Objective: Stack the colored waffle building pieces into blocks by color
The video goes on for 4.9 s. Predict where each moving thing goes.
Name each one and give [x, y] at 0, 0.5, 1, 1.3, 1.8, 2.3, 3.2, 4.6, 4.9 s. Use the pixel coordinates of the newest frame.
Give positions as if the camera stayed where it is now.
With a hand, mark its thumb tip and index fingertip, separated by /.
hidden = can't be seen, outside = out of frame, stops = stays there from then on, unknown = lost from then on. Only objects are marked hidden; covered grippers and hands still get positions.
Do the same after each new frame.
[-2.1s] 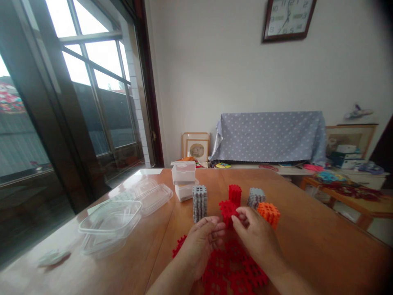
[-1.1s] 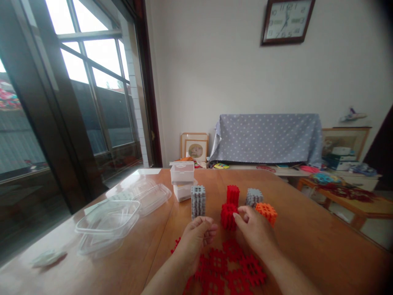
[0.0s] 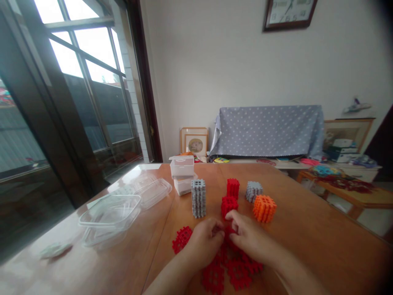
red waffle piece: [228, 233] [222, 224] [218, 218] [218, 216] [216, 213] [217, 213] [229, 198] stops
red waffle piece: [221, 254] [221, 254] [221, 254] [221, 254] [221, 254] [221, 254] [221, 254] [218, 245] [219, 243]
left hand: [223, 232]/[225, 233] [215, 213]/[218, 226] [213, 218]/[210, 217] [212, 217]/[209, 217] [211, 214]/[208, 215] stops
right hand: [234, 235]/[227, 225] [225, 227]/[218, 219] [233, 214]/[229, 210] [227, 226]/[223, 207] [226, 222]/[226, 218] [226, 221]/[226, 219] [237, 204]/[238, 204] [231, 245]/[229, 245] [231, 243]/[229, 244]

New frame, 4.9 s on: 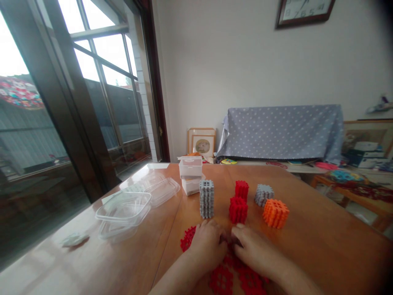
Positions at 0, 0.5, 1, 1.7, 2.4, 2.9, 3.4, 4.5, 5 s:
red waffle piece: [228, 245] [233, 228] [230, 217] [225, 212] [240, 201] stops
red waffle piece: [263, 266] [263, 266] [263, 266] [263, 266] [263, 266] [263, 266] [262, 261] [236, 235] [231, 219]
left hand: [222, 244]/[227, 244] [225, 242]/[235, 223] [223, 217]/[222, 220] [220, 214]/[217, 215] [218, 211]/[217, 214] [219, 215]/[218, 217] outside/[282, 285] [231, 240]/[234, 232] [225, 220]/[223, 222]
right hand: [240, 246]/[238, 248] [239, 220]/[241, 225] [242, 210]/[240, 215] [233, 224]/[232, 205] [242, 208]/[251, 200] [242, 207]/[250, 201] [251, 205]/[251, 207] unknown

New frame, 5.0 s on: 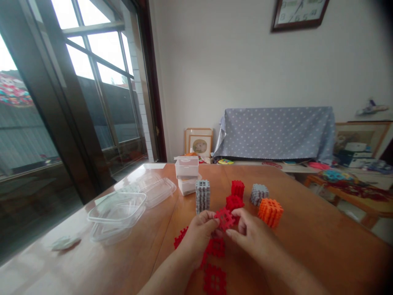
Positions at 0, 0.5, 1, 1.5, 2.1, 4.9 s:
red waffle piece: [226, 219] [222, 218] [223, 216] [236, 198] stops
left hand: [221, 220]/[219, 222] [218, 217]/[216, 218] [219, 215]/[217, 215] [216, 213]/[213, 215] [217, 215]/[214, 215] [229, 194]/[240, 198]
right hand: [231, 230]/[232, 218] [232, 226]/[230, 222] [232, 218]/[234, 225] [246, 202]/[248, 207] [245, 201]/[249, 207] unknown

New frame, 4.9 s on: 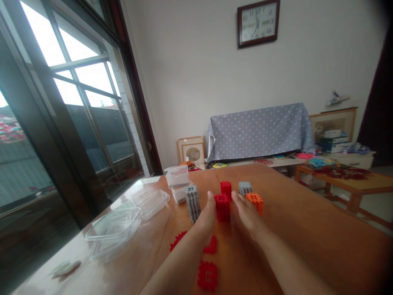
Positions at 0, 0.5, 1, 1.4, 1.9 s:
red waffle piece: [210, 244] [210, 245] [211, 238] [213, 241] [212, 214]
left hand: [212, 194]/[224, 196] [205, 214]/[208, 213] [203, 216]/[205, 216] stops

